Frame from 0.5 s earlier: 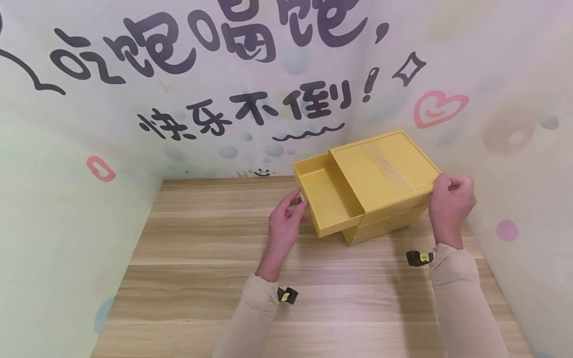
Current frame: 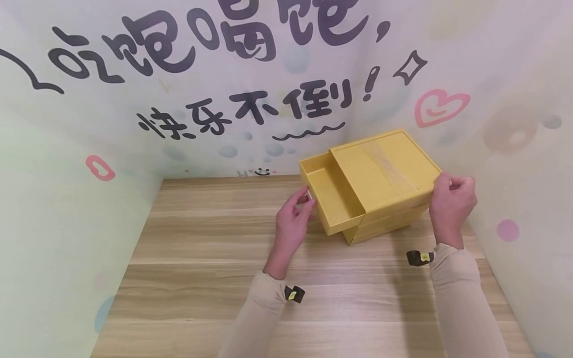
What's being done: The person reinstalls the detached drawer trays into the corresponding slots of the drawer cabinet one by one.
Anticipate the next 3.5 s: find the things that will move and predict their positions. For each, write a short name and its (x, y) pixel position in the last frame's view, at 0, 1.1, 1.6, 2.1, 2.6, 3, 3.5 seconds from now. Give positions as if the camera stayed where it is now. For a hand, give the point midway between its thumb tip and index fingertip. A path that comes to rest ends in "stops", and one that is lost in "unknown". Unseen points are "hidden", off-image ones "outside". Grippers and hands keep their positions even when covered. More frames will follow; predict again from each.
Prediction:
yellow drawer tray: (333, 193) (338, 191) (339, 190) (342, 189) (345, 188) (345, 188) hidden
left hand: (311, 193) (325, 188) (330, 186) (335, 184) (341, 183) (342, 183) unknown

